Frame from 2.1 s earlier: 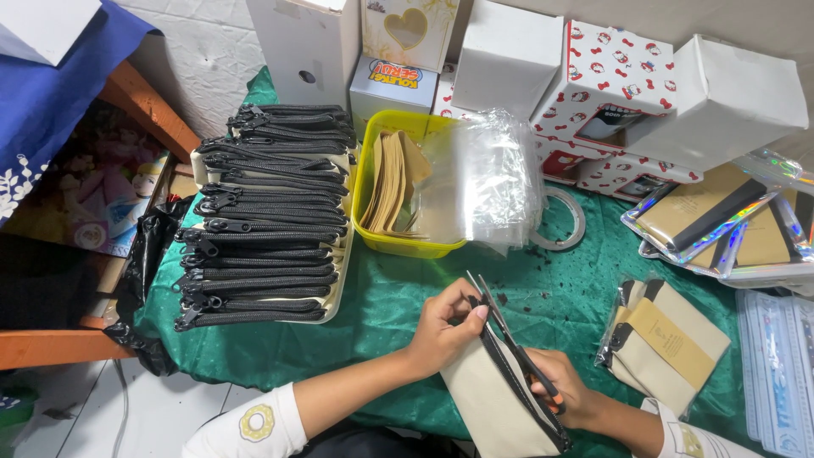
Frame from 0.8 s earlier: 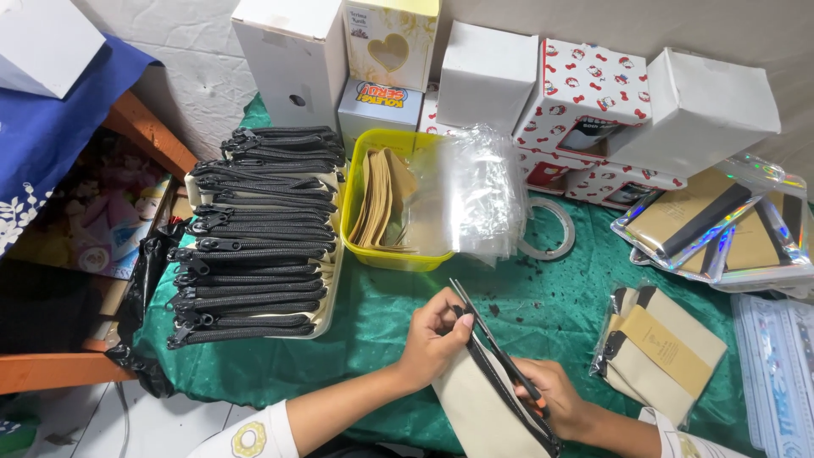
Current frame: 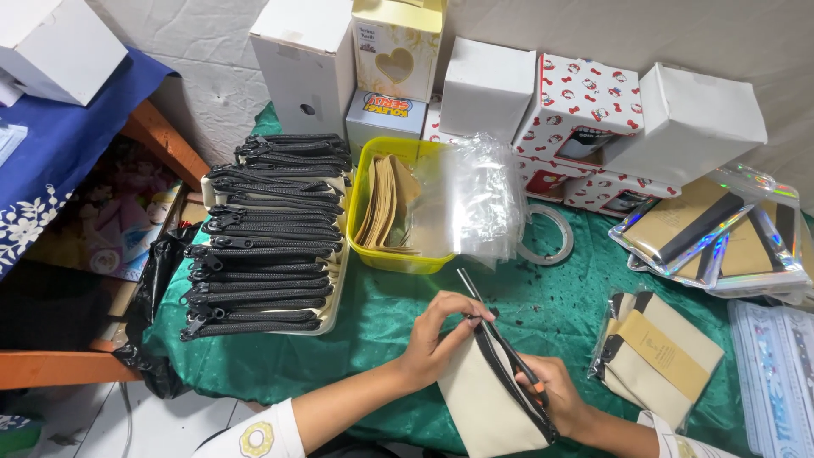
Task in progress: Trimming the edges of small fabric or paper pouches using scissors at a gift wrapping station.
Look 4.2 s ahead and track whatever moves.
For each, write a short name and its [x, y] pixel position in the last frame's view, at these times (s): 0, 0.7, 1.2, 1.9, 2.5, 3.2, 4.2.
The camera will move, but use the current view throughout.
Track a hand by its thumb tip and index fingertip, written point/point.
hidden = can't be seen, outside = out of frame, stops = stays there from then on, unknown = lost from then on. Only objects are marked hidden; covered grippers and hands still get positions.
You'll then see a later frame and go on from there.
cream fabric pouch with black zipper: [491, 397] [486, 398] [483, 393] [485, 392] [481, 397] [468, 414] [461, 410]
black and orange scissors: [504, 343] [506, 348] [500, 349] [500, 343] [505, 345] [511, 362] [511, 360]
left hand: [472, 317]/[477, 313] [476, 311]/[471, 310] [473, 312]/[468, 315] [470, 310]/[461, 316] [474, 315]/[472, 325] [474, 341]/[470, 353] [473, 332]/[469, 349]
right hand: [520, 372]/[524, 389] [523, 387]/[500, 380] [527, 390]/[527, 396] [519, 374]/[519, 392] [529, 379]/[527, 399] [544, 399]/[529, 411] [540, 395]/[533, 412]

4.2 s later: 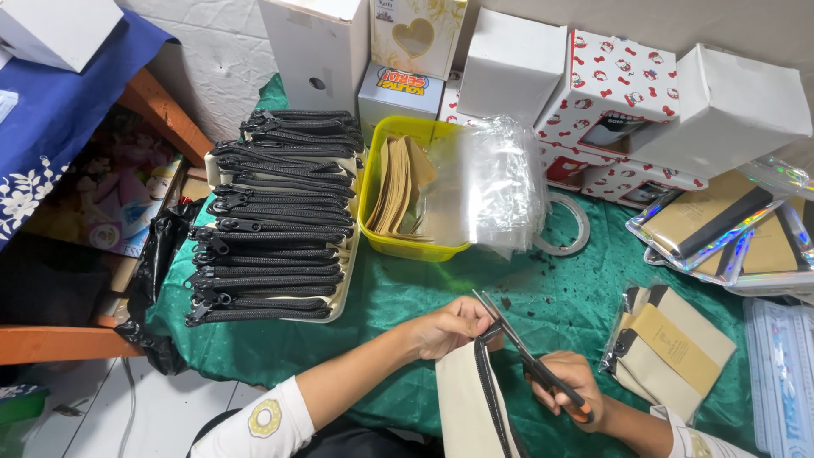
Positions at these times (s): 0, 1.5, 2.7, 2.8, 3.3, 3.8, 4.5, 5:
cream fabric pouch with black zipper: [476, 405] [500, 387] stops
black and orange scissors: [527, 355] [521, 339] stops
left hand: [490, 325]/[484, 343] [491, 301]/[482, 307] stops
right hand: [558, 393]/[547, 407] [545, 374]/[538, 387] [547, 372]/[545, 386] [547, 373]/[546, 387] [546, 373]/[548, 386] [546, 368]/[556, 384] [542, 370]/[542, 385] [545, 373]/[541, 386]

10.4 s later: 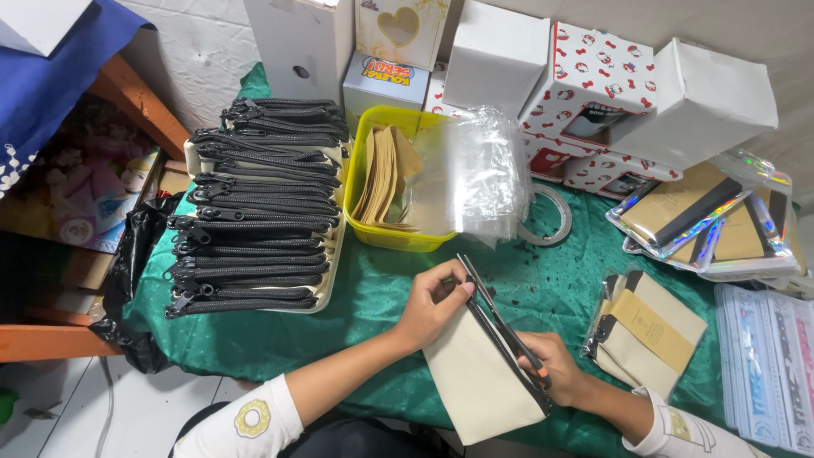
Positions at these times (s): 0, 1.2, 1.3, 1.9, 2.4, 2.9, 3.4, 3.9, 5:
right hand: [521, 356]/[503, 364] [527, 352]/[517, 367] [527, 353]/[520, 368] [526, 352]/[524, 367] [530, 344]/[536, 364] [531, 348]/[536, 365] [529, 352]/[528, 366] [528, 352]/[522, 366] [523, 361]/[514, 362]

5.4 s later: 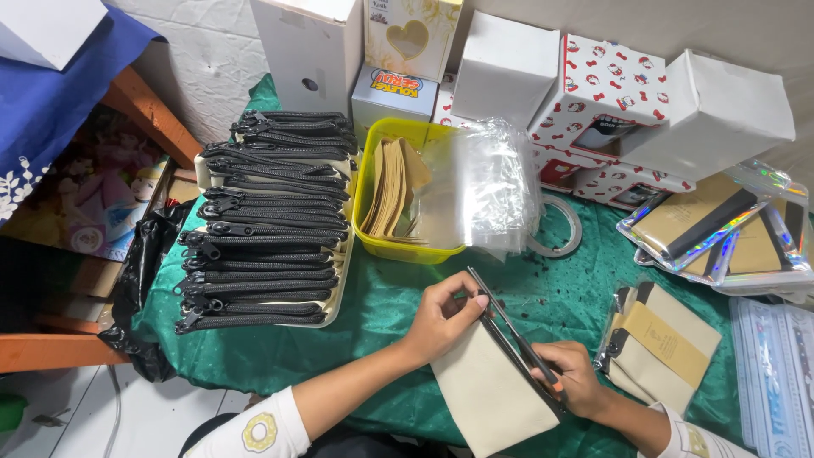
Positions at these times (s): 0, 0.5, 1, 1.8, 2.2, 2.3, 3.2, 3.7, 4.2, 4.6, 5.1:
black and orange scissors: [513, 332] [512, 332] [561, 331] [536, 331] [519, 333] stops
left hand: [486, 297]/[481, 305] [486, 297]/[483, 306] [493, 303]/[490, 308] [486, 312]/[477, 324] [485, 311]/[463, 327] [483, 308]/[461, 326] [483, 297]/[480, 329] [483, 296]/[492, 325] [482, 295]/[494, 323] [484, 296]/[492, 325] [482, 295]/[463, 324]
right hand: [532, 370]/[543, 381] [528, 369]/[531, 377] [527, 351]/[520, 348] [519, 369]/[517, 373] [526, 369]/[535, 387] [529, 373]/[533, 389] [532, 367]/[548, 384] [532, 364]/[550, 381] [532, 362]/[552, 378] [531, 364]/[550, 381] [532, 365]/[541, 381]

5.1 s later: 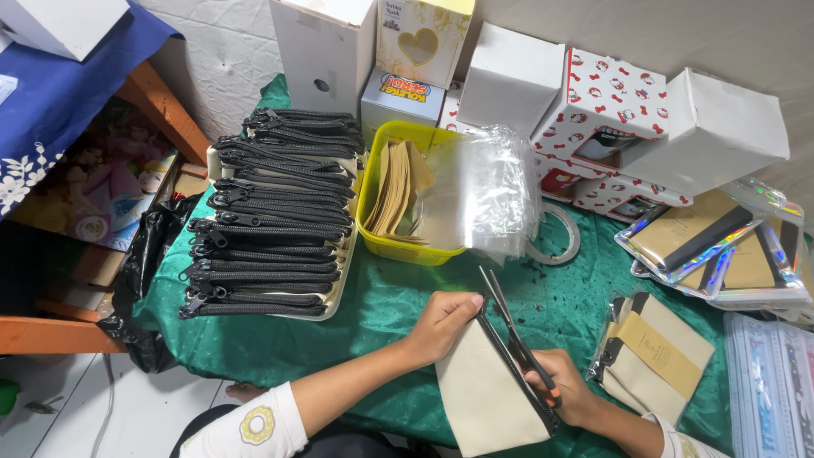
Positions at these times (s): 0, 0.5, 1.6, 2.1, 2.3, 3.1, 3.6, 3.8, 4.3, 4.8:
left hand: [480, 298]/[461, 325] [482, 298]/[484, 329] [478, 293]/[489, 320] [478, 293]/[492, 318] [477, 292]/[487, 321] [476, 295]/[478, 327] [477, 294]/[476, 326] [479, 296]/[461, 327] [481, 299]/[474, 329] [483, 298]/[485, 329]

